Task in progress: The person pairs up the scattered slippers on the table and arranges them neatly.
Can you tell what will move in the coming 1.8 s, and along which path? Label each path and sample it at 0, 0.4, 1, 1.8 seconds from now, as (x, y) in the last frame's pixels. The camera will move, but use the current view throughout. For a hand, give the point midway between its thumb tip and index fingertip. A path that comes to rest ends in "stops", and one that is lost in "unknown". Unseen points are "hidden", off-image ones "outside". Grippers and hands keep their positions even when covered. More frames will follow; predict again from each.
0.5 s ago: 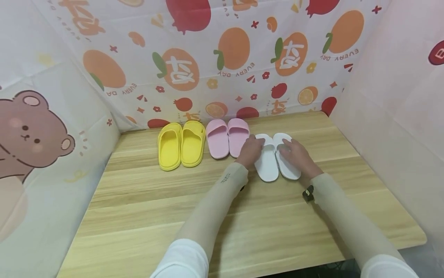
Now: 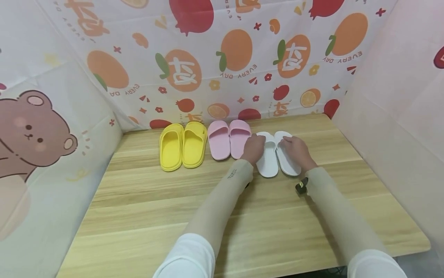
white slipper: (267, 154) (267, 150) (265, 145) (265, 140)
white slipper: (287, 154) (286, 149) (284, 143) (283, 138)
left hand: (252, 143) (251, 140) (251, 134) (251, 129)
right hand: (272, 139) (271, 135) (269, 130) (268, 125)

